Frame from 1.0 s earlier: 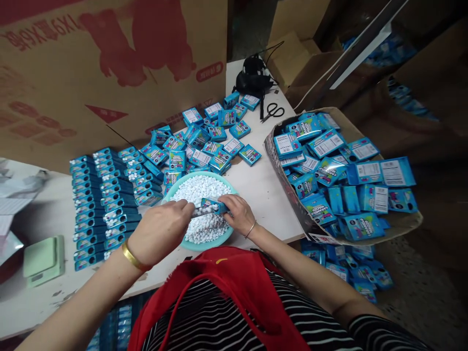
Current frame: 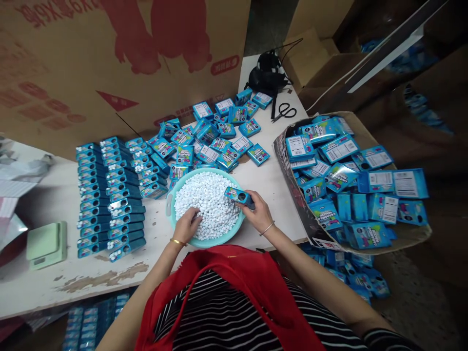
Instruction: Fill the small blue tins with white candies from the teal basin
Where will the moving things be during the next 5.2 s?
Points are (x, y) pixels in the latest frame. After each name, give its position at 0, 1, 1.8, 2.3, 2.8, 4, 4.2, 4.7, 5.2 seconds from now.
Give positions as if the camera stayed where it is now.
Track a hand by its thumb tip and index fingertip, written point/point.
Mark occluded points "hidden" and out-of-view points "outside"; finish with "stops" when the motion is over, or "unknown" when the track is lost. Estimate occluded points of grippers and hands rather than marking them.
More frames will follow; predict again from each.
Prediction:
narrow metal scoop: (198, 214) (215, 209) (198, 215) (202, 210) (216, 209) (148, 197) (148, 202) (177, 233) (193, 221)
small blue tin: (238, 196) (221, 205) (239, 198) (232, 200) (222, 206) (146, 203) stops
small blue tin: hidden hidden hidden hidden hidden (180, 157) (183, 158) (235, 172) (249, 203)
left hand: (200, 217)/(200, 212) (197, 218)/(202, 222) (200, 217)/(201, 212) (200, 217)/(202, 210) (201, 216)/(205, 223) (141, 208)/(142, 202) (148, 211)/(145, 206) (170, 241)/(174, 235) (198, 221)/(198, 215)
right hand: (240, 204)/(242, 194) (234, 211)/(225, 200) (241, 206)/(243, 195) (243, 208)/(236, 196) (234, 213)/(226, 202) (183, 166)/(178, 146) (183, 166)/(184, 149) (237, 174)/(238, 164) (257, 206)/(252, 203)

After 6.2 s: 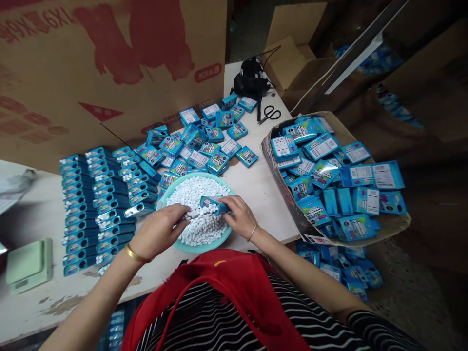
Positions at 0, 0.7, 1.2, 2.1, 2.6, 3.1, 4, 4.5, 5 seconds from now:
narrow metal scoop: (193, 214) (177, 216) (193, 220) (198, 212) (186, 223) (192, 218) (195, 208) (194, 217) (190, 216)
small blue tin: (214, 205) (216, 203) (227, 195) (206, 207) (226, 191) (229, 195) (210, 205) (228, 192) (229, 194)
left hand: (188, 221)/(190, 214) (169, 228)/(172, 222) (197, 223)/(196, 217) (182, 221)/(185, 223) (185, 229)/(187, 225) (191, 224)/(190, 218) (177, 219)/(181, 218) (195, 222)/(197, 219) (189, 222)/(189, 215)
right hand: (226, 213)/(217, 202) (228, 211)/(221, 200) (233, 206)/(233, 196) (221, 213)/(211, 203) (233, 202)/(231, 191) (235, 204)/(233, 193) (223, 213)/(215, 201) (233, 202)/(233, 191) (237, 204)/(234, 193)

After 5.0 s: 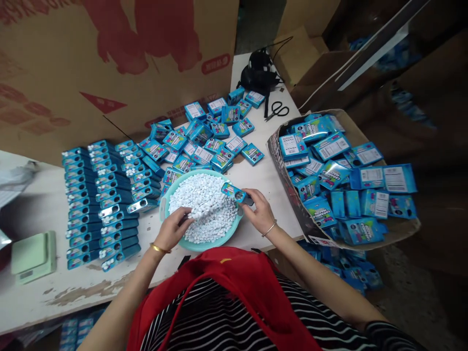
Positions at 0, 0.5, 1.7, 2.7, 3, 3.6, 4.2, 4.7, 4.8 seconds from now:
narrow metal scoop: (195, 214) (206, 208) (144, 213) (193, 219) (191, 221) (197, 213) (205, 211) (194, 219) (193, 218)
small blue tin: (235, 193) (216, 203) (139, 219) (140, 213) stops
small blue tin: (171, 176) (171, 176) (168, 181) (212, 188) (212, 193) (223, 200) (215, 205) (213, 199) (211, 199)
left hand: (193, 220)/(193, 213) (192, 217)/(194, 217) (136, 225)/(138, 218) (195, 221)/(196, 217) (196, 220)/(196, 215) (194, 221)/(195, 214) (186, 221)/(189, 222) (195, 222)/(196, 218) (197, 221)/(197, 216)
right hand: (243, 203)/(240, 192) (229, 211)/(221, 199) (168, 189)/(171, 172) (212, 185)/(217, 182) (215, 192)/(218, 184) (235, 207)/(229, 197) (229, 211)/(221, 202) (215, 203)/(218, 193) (213, 204)/(216, 194)

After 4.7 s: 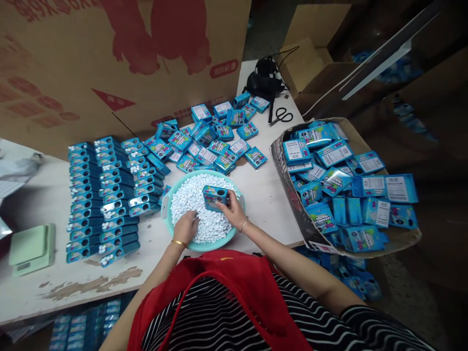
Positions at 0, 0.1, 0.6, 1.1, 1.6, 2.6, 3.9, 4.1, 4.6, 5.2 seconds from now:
narrow metal scoop: (196, 217) (195, 217) (194, 213) (210, 207) (187, 219) (203, 208) (197, 216) (196, 213) (205, 208) (197, 222)
small blue tin: (216, 198) (215, 198) (236, 196) (218, 203) (228, 193) (224, 199) (231, 192) (235, 193) (219, 203) (199, 229)
left hand: (197, 221)/(197, 217) (198, 219)/(199, 215) (193, 220)/(193, 213) (196, 215)/(198, 215) (182, 225)/(183, 222) (199, 216)/(198, 210) (199, 219)/(198, 214) (195, 219)/(194, 213) (197, 217)/(197, 212) (187, 237)/(188, 220)
right hand: (218, 203)/(222, 193) (217, 203)/(219, 193) (240, 204)/(241, 194) (229, 210)/(222, 200) (232, 203)/(233, 192) (236, 207)/(229, 196) (232, 201)/(237, 191) (237, 202)/(239, 192) (230, 211)/(224, 200) (200, 234)/(195, 221)

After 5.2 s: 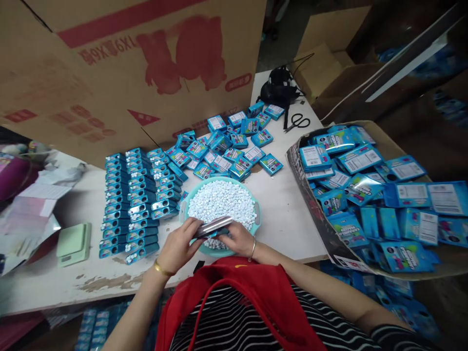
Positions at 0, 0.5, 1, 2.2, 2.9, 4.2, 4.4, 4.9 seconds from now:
narrow metal scoop: (214, 225) (156, 226) (160, 224) (211, 224) (213, 215) (210, 217) (213, 214) (211, 213)
small blue tin: (215, 232) (155, 232) (150, 236) hidden hidden hidden hidden hidden
small blue tin: (183, 198) (183, 198) (179, 204) (247, 268) (257, 208) (234, 197) (224, 203) (252, 200)
left hand: (204, 239)/(204, 223) (152, 236)/(152, 230) (159, 232)/(156, 226) (214, 225)/(214, 221) (209, 223)/(211, 213) (209, 220)/(211, 217) (215, 217)/(216, 215) (210, 219)/(211, 212)
right hand: (215, 237)/(211, 224) (199, 175)/(202, 170) (183, 205)/(185, 199) (260, 294)/(235, 254) (260, 220)/(258, 206) (236, 201)/(239, 194) (228, 206)/(229, 200) (256, 209)/(254, 199)

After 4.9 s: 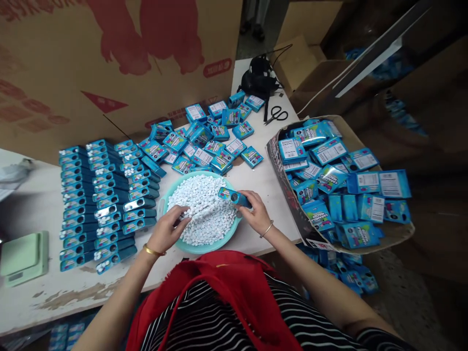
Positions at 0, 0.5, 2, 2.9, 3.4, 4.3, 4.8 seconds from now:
narrow metal scoop: (192, 213) (204, 209) (198, 212) (200, 211) (196, 211) (198, 206) (160, 229)
small blue tin: (233, 197) (216, 205) (217, 204) (231, 196) (233, 197) (217, 210) (168, 238)
left hand: (190, 219)/(191, 212) (192, 215)/(200, 204) (191, 218)/(193, 211) (199, 215)/(201, 212) (194, 217)/(193, 211) (193, 222)/(193, 206) (165, 246)/(159, 239)
right hand: (238, 206)/(236, 195) (227, 212)/(219, 200) (228, 212)/(221, 200) (237, 204)/(235, 193) (240, 206)/(236, 194) (222, 218)/(218, 205) (198, 239)/(194, 219)

